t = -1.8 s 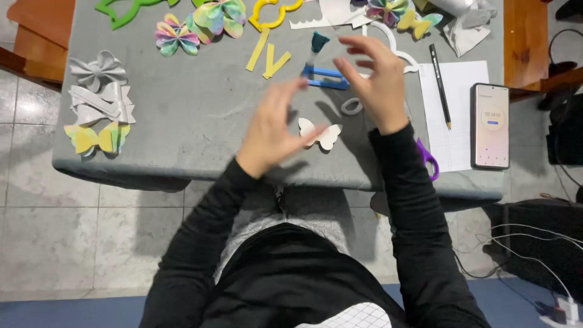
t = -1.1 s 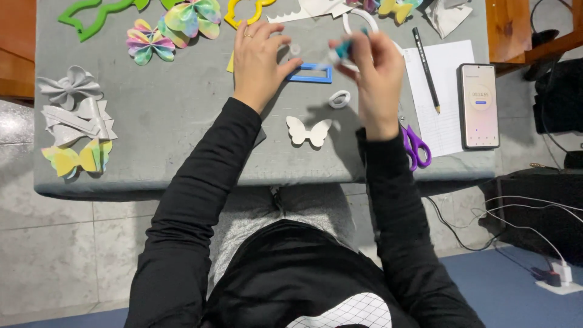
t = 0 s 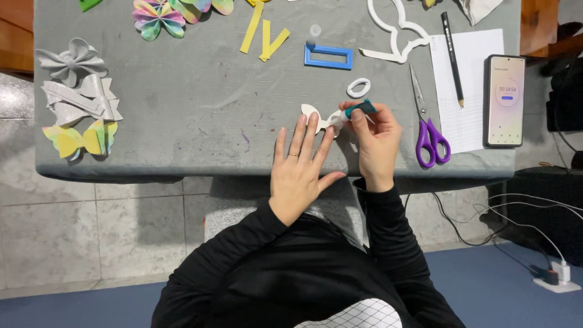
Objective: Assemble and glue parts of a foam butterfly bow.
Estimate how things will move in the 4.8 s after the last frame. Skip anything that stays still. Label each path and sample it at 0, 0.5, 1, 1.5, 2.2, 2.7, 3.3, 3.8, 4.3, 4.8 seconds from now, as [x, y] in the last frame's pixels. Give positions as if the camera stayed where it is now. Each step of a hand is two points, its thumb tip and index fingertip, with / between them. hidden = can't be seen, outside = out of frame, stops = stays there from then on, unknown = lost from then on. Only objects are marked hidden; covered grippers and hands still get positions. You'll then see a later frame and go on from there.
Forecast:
teal and white glue tube: [353, 111] [346, 106] [344, 105] [342, 103] [344, 103] [347, 104] [375, 55] [337, 4] [313, 22] [313, 22]
white hair elastic: [358, 87] [358, 87] [358, 87] [358, 87] [358, 87] [358, 87] [358, 87] [358, 87] [358, 87] [340, 90]
left hand: [347, 174]/[333, 127] [354, 170]/[336, 123] [352, 172]/[337, 122] [351, 172]/[336, 121] [350, 176]/[341, 122] [350, 177]/[342, 122] [360, 178]/[348, 122] [362, 181]/[357, 127] [325, 145]/[323, 124] [337, 98]/[337, 77]
right hand: [355, 109]/[354, 106] [345, 103]/[346, 103] [343, 104]/[346, 105] [340, 103]/[343, 104] [343, 105]/[347, 106] [344, 108]/[349, 108] [379, 59]/[379, 53] [341, 5]/outside [360, 70]/[361, 61] [341, 93]/[352, 77]

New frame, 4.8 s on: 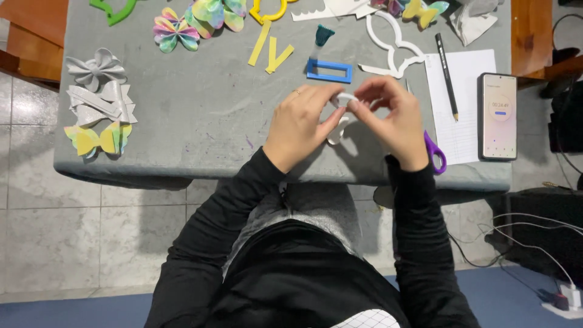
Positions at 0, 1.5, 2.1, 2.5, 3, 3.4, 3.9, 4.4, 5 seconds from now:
white hair elastic: [345, 99] [325, 126] stops
left hand: [342, 110]/[344, 90] [310, 106]/[317, 102] [322, 122]/[325, 119] [318, 126]/[318, 121] [316, 129]/[315, 126] [314, 131]/[312, 123] [321, 125]/[319, 131] [316, 142]/[318, 141] [317, 144]/[323, 137]
right hand: [347, 105]/[358, 90] [327, 148]/[354, 147] [326, 128]/[352, 120] [334, 128]/[350, 117] [332, 128]/[344, 118] [331, 129]/[340, 118] stops

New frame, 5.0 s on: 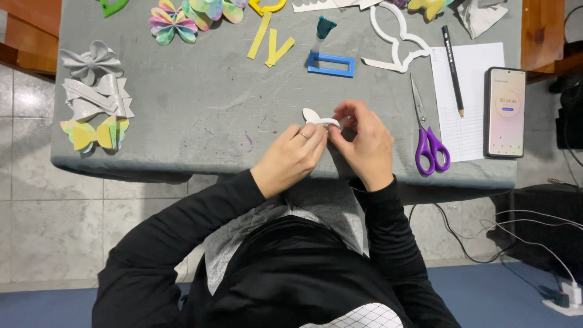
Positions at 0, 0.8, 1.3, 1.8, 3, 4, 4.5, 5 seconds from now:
left hand: [318, 142]/[325, 134] [311, 152]/[321, 134] [311, 150]/[319, 134] [311, 149]/[319, 134] [311, 153]/[319, 135] [305, 153]/[314, 137] stops
right hand: [333, 127]/[340, 114] [330, 138]/[324, 131] [334, 142]/[329, 135] [338, 141]/[331, 136] [336, 143]/[330, 136] stops

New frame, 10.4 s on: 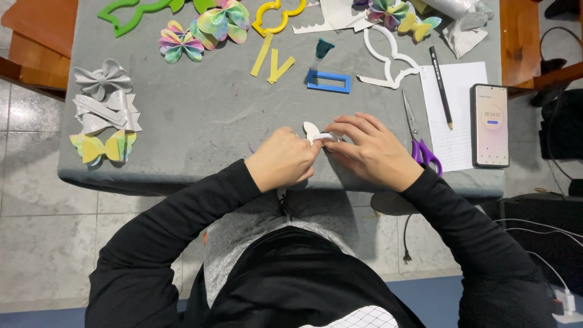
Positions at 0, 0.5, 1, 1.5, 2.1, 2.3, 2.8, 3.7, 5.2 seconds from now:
left hand: [308, 163]/[317, 143] [309, 163]/[317, 143] [309, 163]/[317, 143] [309, 162]/[317, 143] [308, 163]/[316, 143] [308, 162]/[316, 143] [308, 163]/[316, 144] [311, 168]/[312, 150] [316, 149]/[312, 133]
right hand: [332, 151]/[327, 145] [332, 151]/[327, 145] [332, 151]/[327, 145] [332, 150]/[327, 145] [331, 151]/[326, 145] [331, 151]/[327, 145] [330, 150]/[327, 145] [332, 151]/[327, 146] [328, 145]/[344, 128]

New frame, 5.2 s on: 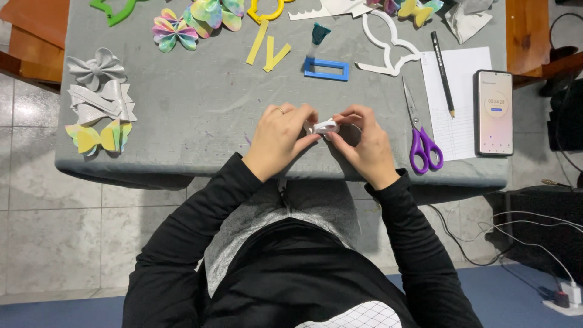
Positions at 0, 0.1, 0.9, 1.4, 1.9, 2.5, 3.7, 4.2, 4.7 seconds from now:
teal and white glue tube: [318, 36] [318, 36] [318, 36] [318, 36] [318, 36] [318, 36] [400, 95] [401, 126] [401, 136]
short yellow foam strip: [270, 52] [270, 52] [276, 43] [297, 50] [317, 108] hidden [339, 127] [350, 154] [354, 166]
left hand: [318, 138]/[314, 122] [317, 140]/[314, 120] [285, 49]/[264, 38] [298, 56]/[293, 60] [326, 117]/[318, 110] [294, 42]/[304, 33] [343, 119]/[343, 111] [350, 140]/[347, 137] [352, 150]/[349, 152]
right hand: [330, 135]/[346, 116] [330, 135]/[346, 115] [379, 148]/[388, 138] [377, 147]/[381, 141] [339, 99]/[337, 92] [339, 33]/[349, 6] [417, 92]/[408, 83] [418, 123]/[412, 117] [416, 133]/[419, 129]

